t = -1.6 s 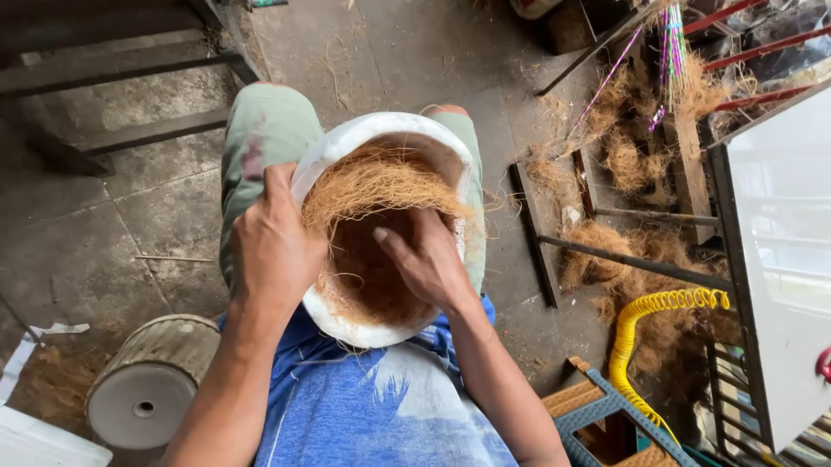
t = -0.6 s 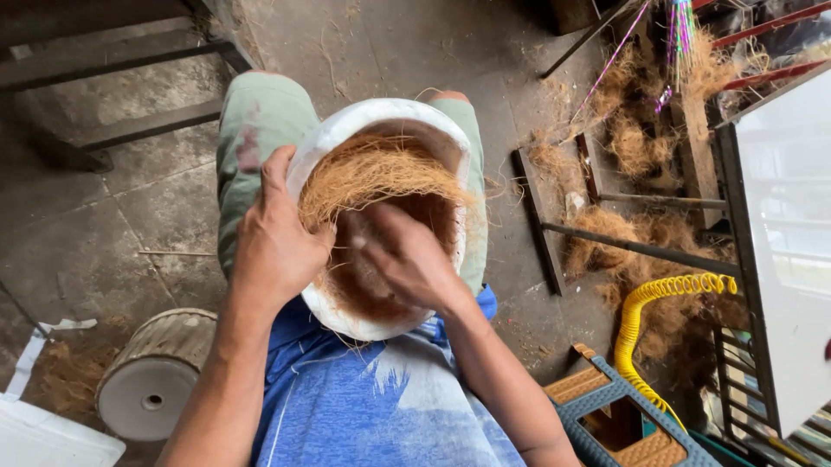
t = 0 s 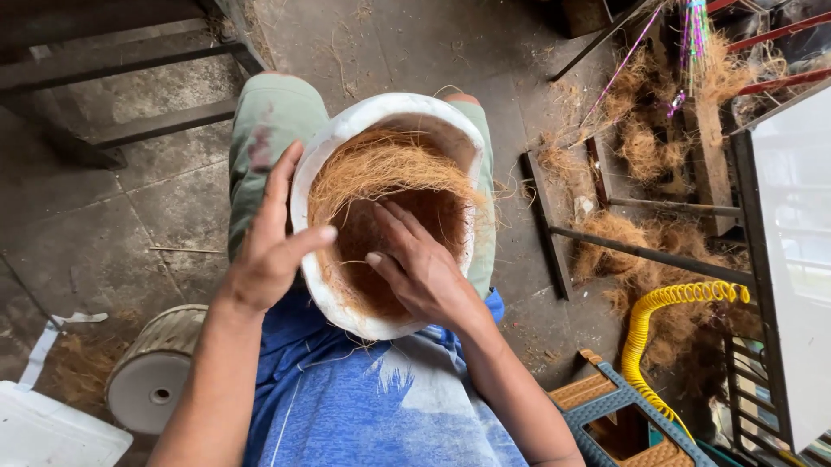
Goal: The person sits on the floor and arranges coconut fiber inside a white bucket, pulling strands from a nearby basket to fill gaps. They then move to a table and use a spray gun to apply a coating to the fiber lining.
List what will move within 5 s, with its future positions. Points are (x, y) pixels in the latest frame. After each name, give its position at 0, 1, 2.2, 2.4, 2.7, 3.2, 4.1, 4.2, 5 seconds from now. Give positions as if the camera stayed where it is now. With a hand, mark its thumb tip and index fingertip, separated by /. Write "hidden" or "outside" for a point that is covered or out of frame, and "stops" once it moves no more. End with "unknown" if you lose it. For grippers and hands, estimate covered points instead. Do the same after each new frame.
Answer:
white fiber-lined bucket mold: (387, 217) (390, 210) (390, 211) (387, 209) (386, 213) (383, 211) (391, 208) (388, 212) (440, 179)
left hand: (334, 237)/(300, 142) (303, 207)/(298, 147) (409, 308)/(386, 282) (405, 298)/(389, 271) (405, 235)/(409, 207) (411, 183)/(385, 162) (339, 198)/(293, 131) (301, 200)/(295, 151) (333, 219)/(314, 119)
right hand: (366, 257)/(370, 203) (357, 254)/(362, 205) (380, 230)/(390, 237) (386, 213)/(385, 212) (406, 210)/(416, 196) (405, 214)/(427, 176) (519, 182)/(522, 163) (524, 203)/(506, 180) (561, 187)/(519, 152)

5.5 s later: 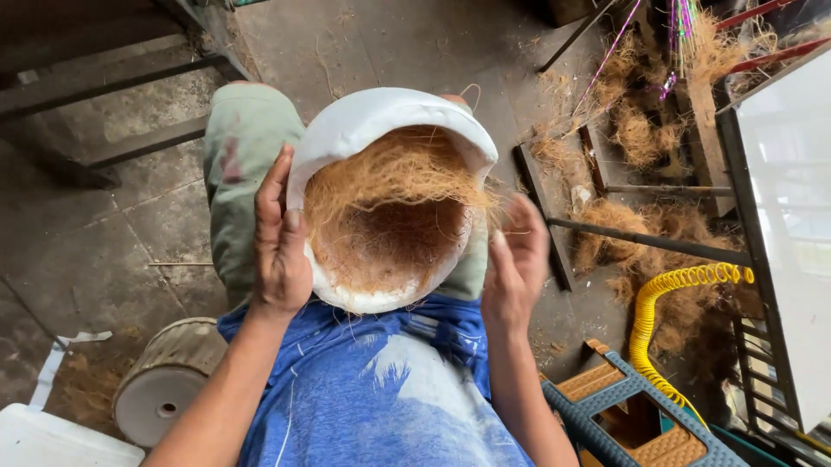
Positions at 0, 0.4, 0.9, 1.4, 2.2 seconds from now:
white fiber-lined bucket mold: (387, 200) (397, 198) (419, 206) (618, 225) outside
left hand: (292, 209)/(282, 155) (304, 211)/(292, 160) (330, 188)/(321, 141) (509, 223)/(505, 159) outside
right hand: (498, 234)/(526, 196) (345, 335)/(363, 261) (530, 266)/(501, 244) (702, 323)/(666, 263) outside

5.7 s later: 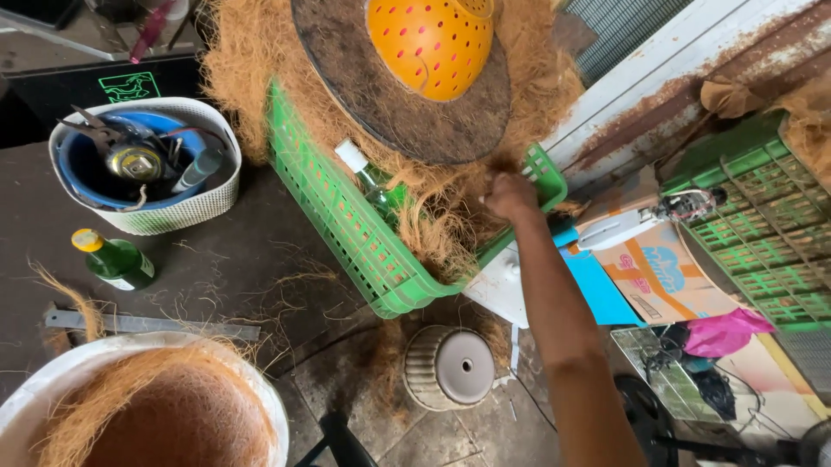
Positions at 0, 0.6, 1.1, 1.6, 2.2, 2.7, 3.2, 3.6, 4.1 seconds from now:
white fiber-lined bucket mold: hidden hidden (121, 419) outside outside outside outside stops
handful of coconut fiber: (480, 188) (556, 170) (589, 131) (188, 291) (198, 449) outside outside outside outside
right hand: (491, 199)/(494, 207) (572, 169)/(578, 169) (605, 152)/(639, 114) (222, 265)/(179, 236) (191, 416)/(173, 426) outside outside outside outside

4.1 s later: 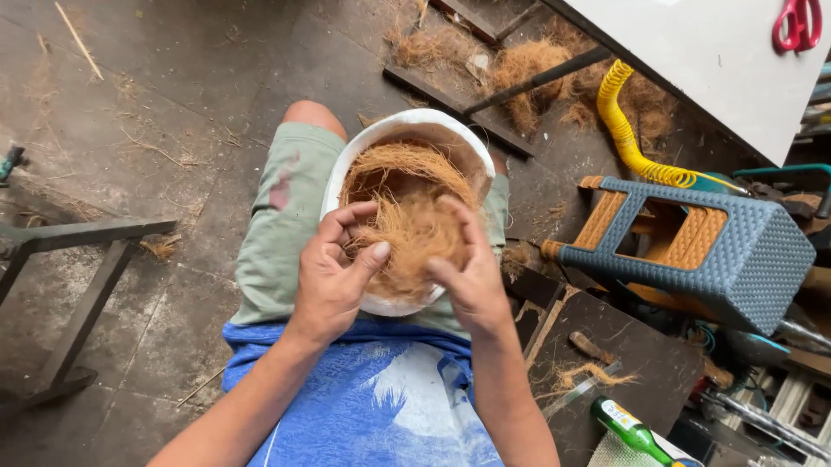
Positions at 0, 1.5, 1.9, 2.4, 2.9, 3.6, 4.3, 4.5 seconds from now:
handful of coconut fiber: (413, 240) (420, 228) (412, 237) (413, 239) (408, 246) (406, 247) (417, 258) (419, 254)
left hand: (383, 241)/(368, 199) (371, 230)/(366, 225) (344, 219)/(337, 216) (376, 236)/(359, 203) (408, 246)/(390, 202) (408, 242)/(401, 205) (420, 253)/(422, 213) (411, 249)/(413, 210)
right hand: (424, 254)/(442, 195) (484, 228)/(490, 217) (468, 234)/(479, 216) (491, 227)/(491, 215) (501, 221)/(491, 195) (453, 243)/(442, 237) (461, 260)/(460, 257) (495, 248)/(492, 249)

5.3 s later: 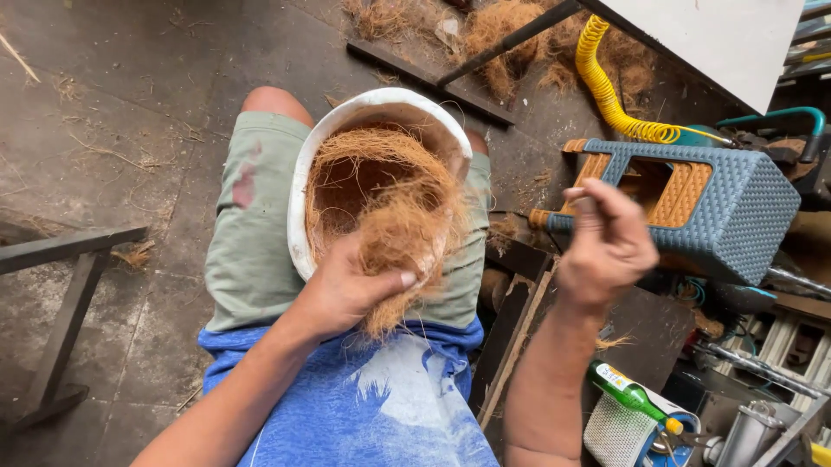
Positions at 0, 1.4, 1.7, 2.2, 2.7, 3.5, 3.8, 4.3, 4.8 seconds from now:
handful of coconut fiber: (403, 243) (377, 224) (375, 221) (365, 212) (352, 213) (365, 228) (368, 228) (366, 228) (371, 234)
left hand: (410, 278)/(425, 245) (394, 252)/(393, 202) (389, 252)/(375, 202) (382, 249)/(364, 199) (369, 246)/(353, 194) (384, 256)/(381, 219) (370, 252)/(365, 225) (371, 256)/(367, 226) (380, 260)/(388, 234)
right hand: (580, 187)/(585, 180) (409, 258)/(421, 249) (422, 256)/(425, 251) (481, 234)/(490, 233) (670, 232)/(676, 234) (398, 246)/(396, 243) (475, 245)/(475, 243) (696, 241)/(709, 239) (401, 234)/(403, 227)

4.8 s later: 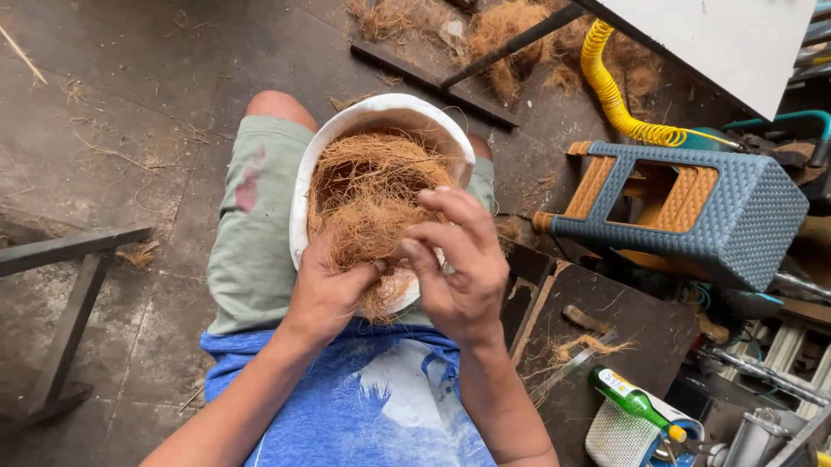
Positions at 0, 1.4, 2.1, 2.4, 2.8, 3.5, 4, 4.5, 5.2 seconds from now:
handful of coconut fiber: (374, 237) (379, 259) (366, 273) (356, 262) (383, 262) (379, 248) (391, 238) (369, 235) (384, 227)
left hand: (383, 263)/(391, 237) (384, 260)/(391, 239) (380, 267)/(388, 247) (373, 251)/(371, 236) (392, 260)/(390, 240) (362, 227)/(369, 223) (397, 251)/(384, 216) (371, 244)/(354, 205) (367, 250)/(336, 202)
right hand: (404, 238)/(406, 231) (462, 244)/(467, 211) (609, 198)/(606, 194) (646, 246)/(649, 243) (418, 271)/(413, 236) (404, 263)/(419, 193) (419, 261)/(438, 208) (423, 256)/(437, 220) (429, 242)/(450, 202)

